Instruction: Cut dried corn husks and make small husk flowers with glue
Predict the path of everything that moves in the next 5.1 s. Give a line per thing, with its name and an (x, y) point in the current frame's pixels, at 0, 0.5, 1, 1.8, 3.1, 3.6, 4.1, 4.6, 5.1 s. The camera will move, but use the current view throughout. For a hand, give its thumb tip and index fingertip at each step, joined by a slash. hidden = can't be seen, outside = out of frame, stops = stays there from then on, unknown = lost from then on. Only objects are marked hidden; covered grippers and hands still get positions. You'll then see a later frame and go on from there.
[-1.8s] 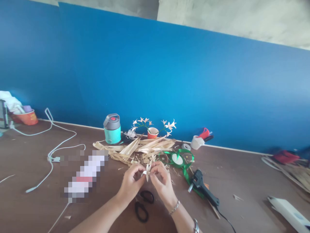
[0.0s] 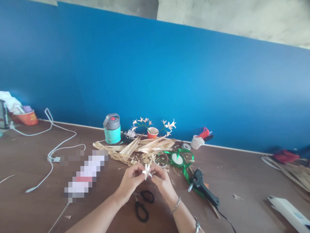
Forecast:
left hand: (148, 174)/(144, 176) (148, 174)/(145, 177) (149, 174)/(144, 177) (148, 173)/(145, 174) (137, 161)/(138, 161) (140, 163)/(139, 166) (144, 167)/(141, 171) (142, 164)/(144, 168) (148, 173)/(144, 173)

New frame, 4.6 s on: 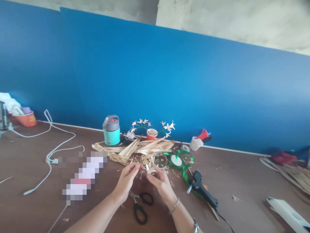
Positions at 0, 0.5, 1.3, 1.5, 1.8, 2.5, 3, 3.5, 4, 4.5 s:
left hand: (141, 165)/(143, 169) (147, 175)/(144, 174) (146, 173)/(143, 174) (147, 174)/(144, 176) (148, 176)/(145, 176) (149, 176)/(145, 179) (145, 173)/(142, 178) (145, 173)/(143, 177) (145, 173)/(143, 178) (142, 175)/(144, 178)
right hand: (147, 175)/(149, 179) (147, 175)/(149, 178) (150, 174)/(148, 175) (153, 170)/(150, 176) (150, 173)/(151, 178) (150, 173)/(150, 179) (153, 176)/(152, 173) (150, 177)/(148, 177) (149, 174)/(148, 178) (149, 178)/(145, 176)

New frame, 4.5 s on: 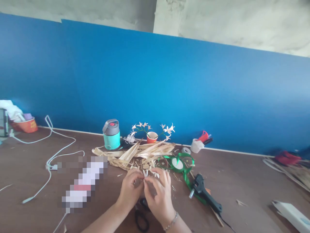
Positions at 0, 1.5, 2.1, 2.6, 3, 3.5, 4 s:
right hand: (150, 183)/(146, 181) (151, 175)/(152, 181) (151, 176)/(150, 183) (150, 176)/(151, 182) (149, 177)/(151, 183) (153, 174)/(153, 176) (151, 175)/(151, 177)

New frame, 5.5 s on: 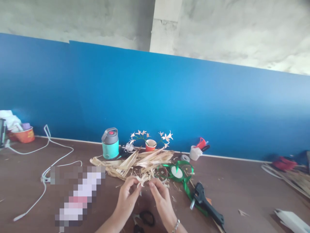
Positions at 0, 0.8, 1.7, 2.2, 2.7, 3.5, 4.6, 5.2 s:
small corn husk flower: (141, 181) (145, 189) (146, 187) (146, 189) (145, 189) (144, 187) (146, 184) (145, 182)
left hand: (143, 183)/(142, 186) (145, 189)/(144, 191) (143, 188)/(143, 192) (143, 190)/(143, 192) (142, 189)/(141, 195) (141, 188)/(141, 193) (141, 186)/(143, 189) (143, 185)/(141, 189)
right hand: (151, 183)/(149, 190) (148, 185)/(149, 193) (149, 186)/(150, 191) (149, 186)/(149, 193) (149, 186)/(149, 193) (148, 188)/(149, 196) (150, 185)/(152, 194) (150, 184)/(149, 190)

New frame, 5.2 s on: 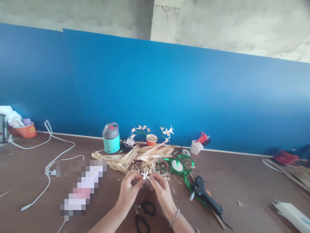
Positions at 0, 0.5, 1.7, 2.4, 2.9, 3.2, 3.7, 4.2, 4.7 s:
small corn husk flower: (145, 175) (146, 178) (144, 179) (145, 181) (144, 181) (144, 180) (146, 184) (148, 189) (144, 182)
left hand: (143, 178)/(142, 182) (145, 179)/(146, 179) (142, 179)/(143, 181) (144, 180)/(141, 185) (143, 181)/(141, 184) (144, 180)/(141, 185) (148, 182)/(144, 188) (148, 187)/(146, 191) (141, 184)/(143, 187)
right hand: (150, 177)/(150, 183) (150, 179)/(151, 184) (151, 179)/(151, 185) (149, 180)/(150, 190) (148, 182)/(150, 188) (149, 180)/(151, 186) (151, 178)/(152, 185) (151, 178)/(151, 185) (149, 189)/(146, 184)

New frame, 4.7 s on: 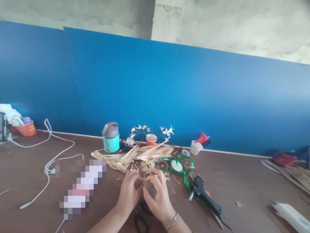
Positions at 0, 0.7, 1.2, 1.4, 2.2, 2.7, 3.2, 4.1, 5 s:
small corn husk flower: (143, 181) (142, 179) (141, 179) (141, 178) (144, 179) (145, 178) (144, 176) (143, 174) (147, 171)
left hand: (140, 184)/(142, 187) (140, 181)/(139, 184) (140, 178)/(139, 181) (141, 178)/(139, 179) (143, 180)/(141, 181) (146, 180)/(144, 184) (145, 179)/(144, 179) (143, 176)/(141, 177) (132, 167)/(134, 173)
right hand: (148, 189)/(145, 184) (150, 187)/(145, 186) (149, 186)/(146, 181) (149, 181)/(148, 183) (149, 178)/(150, 186) (145, 181)/(145, 184) (145, 181)/(143, 181) (149, 177)/(147, 179) (156, 177)/(149, 171)

